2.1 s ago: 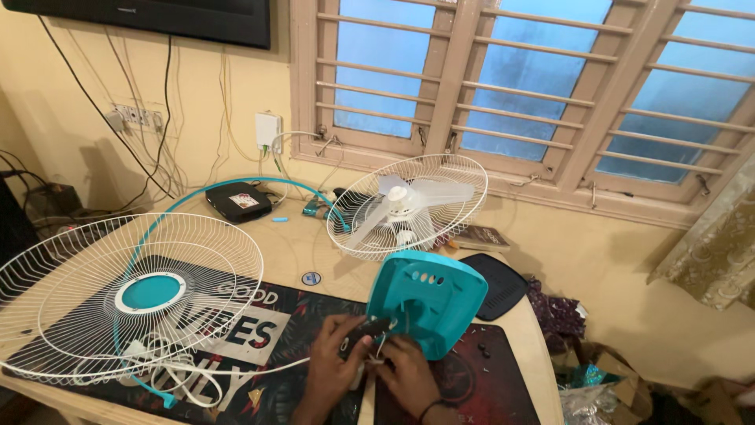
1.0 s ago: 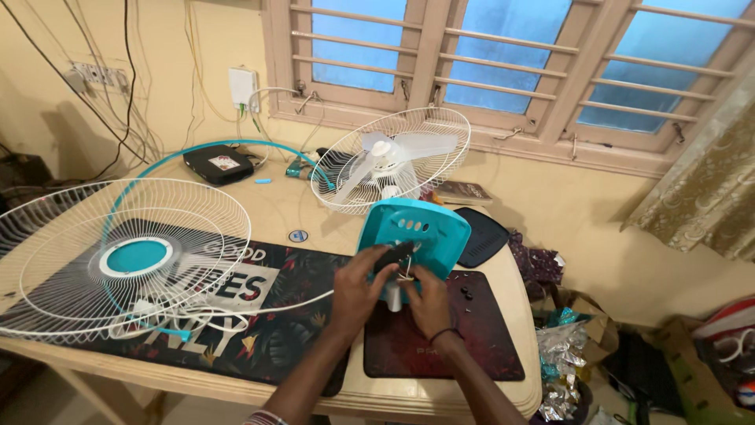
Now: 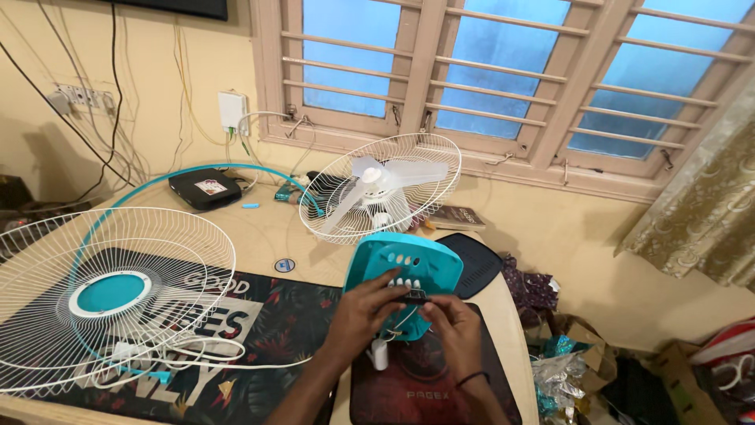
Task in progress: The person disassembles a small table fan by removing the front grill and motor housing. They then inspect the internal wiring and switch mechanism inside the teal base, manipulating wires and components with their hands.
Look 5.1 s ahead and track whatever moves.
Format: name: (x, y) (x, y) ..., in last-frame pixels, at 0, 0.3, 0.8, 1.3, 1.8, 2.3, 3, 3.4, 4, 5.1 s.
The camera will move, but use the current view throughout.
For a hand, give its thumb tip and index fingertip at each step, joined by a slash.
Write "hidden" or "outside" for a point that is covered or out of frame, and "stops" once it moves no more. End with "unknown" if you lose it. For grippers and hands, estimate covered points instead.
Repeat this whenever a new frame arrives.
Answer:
table fan with teal base: (402, 257) (402, 257) (399, 253) (387, 251) (383, 250) stops
black push-button switch block: (407, 297) (409, 295) (406, 289) (390, 284) (384, 272) (384, 269) (384, 264) stops
left hand: (403, 308)/(406, 286) (392, 270)/(385, 242) (364, 247)/(383, 226) (349, 244)/(361, 227) (369, 261)/(366, 229) (367, 278)/(364, 231) (368, 271)/(356, 230) stops
right hand: (429, 305)/(427, 300) (435, 300)/(434, 301) (432, 295)/(432, 297) (414, 290)/(414, 291) (408, 282)/(407, 282) (410, 276)/(411, 276) (412, 280)/(420, 264) (416, 279)/(445, 262) (415, 269)/(435, 255) (394, 264)/(426, 245)

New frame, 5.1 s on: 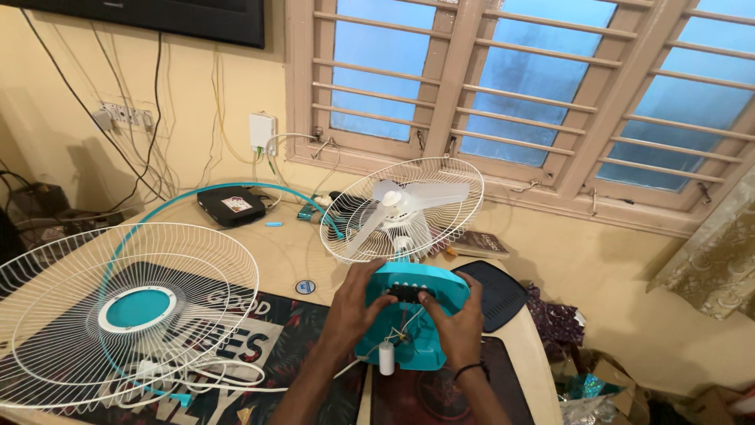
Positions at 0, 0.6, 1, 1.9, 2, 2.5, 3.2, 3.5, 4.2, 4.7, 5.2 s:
black push-button switch block: (408, 294) (411, 294) (409, 292) (410, 293) (408, 292) (411, 292) (408, 292) (408, 291) (409, 292) (410, 287) (416, 280)
white power cord with plug: (217, 373) (217, 373) (214, 378) (220, 371) (220, 371) (225, 367) (209, 372) (225, 370) (292, 364) (294, 367) (296, 368)
left hand: (395, 299)/(383, 259) (349, 329)/(337, 297) (374, 366)/(362, 345) (418, 334)/(411, 325) (425, 331)/(418, 323) (396, 343)/(383, 323) (282, 373)/(269, 348) (308, 352)/(293, 343) (366, 374)/(370, 364) (399, 399)/(383, 373) (418, 379)/(413, 374)
right hand: (422, 295)/(456, 276) (426, 295)/(458, 282) (425, 295)/(458, 284) (427, 295)/(457, 284) (426, 294)/(457, 285) (427, 296)/(457, 287) (424, 295)/(457, 287) (424, 295)/(457, 287) (425, 296)/(457, 287) (427, 289)/(454, 286) (435, 281)/(457, 279)

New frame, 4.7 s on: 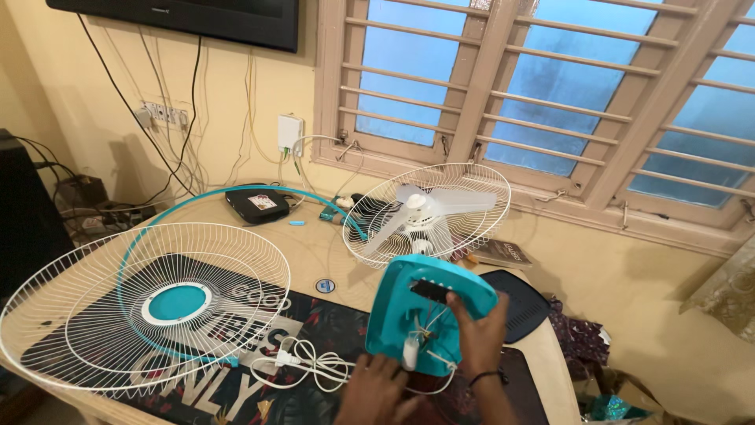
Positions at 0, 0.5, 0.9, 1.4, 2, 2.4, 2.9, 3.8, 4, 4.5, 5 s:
left hand: (417, 404)/(401, 377) (435, 385)/(431, 380) (401, 370)/(401, 367) (392, 364)/(377, 347) (404, 373)/(387, 359) (427, 364)/(399, 338) (411, 295)/(387, 264) (427, 298)/(402, 268) (427, 300)/(402, 270) (425, 297)/(398, 266) (433, 302)/(402, 261)
right hand: (450, 295)/(478, 294) (458, 287)/(481, 287) (457, 286)/(481, 285) (455, 288)/(479, 289) (457, 289)/(480, 290) (456, 289)/(480, 290) (448, 295)/(472, 294) (449, 299)/(472, 292) (448, 298)/(472, 291) (451, 305)/(466, 294) (461, 308)/(476, 299)

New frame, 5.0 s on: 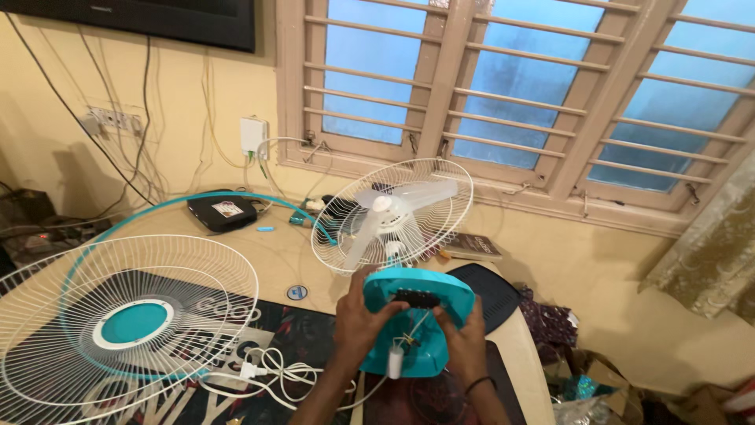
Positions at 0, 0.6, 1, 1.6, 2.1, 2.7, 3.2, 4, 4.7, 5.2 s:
left hand: (407, 306)/(373, 267) (409, 306)/(379, 242) (405, 306)/(376, 247) (404, 305)/(373, 263) (401, 305)/(370, 267) stops
right hand: (436, 309)/(450, 299) (433, 307)/(447, 294) (430, 305)/(445, 291) (484, 365)/(484, 357) (453, 371)/(447, 363) (447, 374)/(441, 366) (443, 368)/(448, 362) (447, 325)/(453, 319) (432, 313)/(436, 310) (430, 309)/(434, 305)

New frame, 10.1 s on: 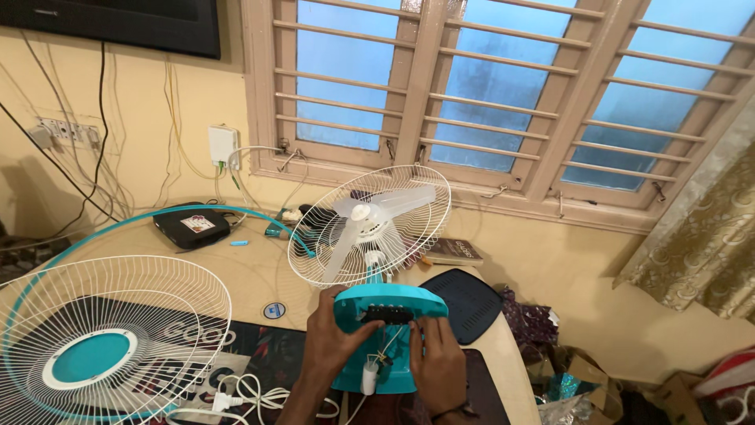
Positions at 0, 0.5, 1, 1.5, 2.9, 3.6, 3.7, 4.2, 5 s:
right hand: (413, 325)/(418, 325) (415, 323)/(421, 333) (418, 330)/(420, 320) (413, 323)/(419, 321) (413, 324)/(417, 323) (413, 327)/(414, 318) (416, 328)/(415, 317) (416, 325)/(419, 322) (432, 349)/(436, 346)

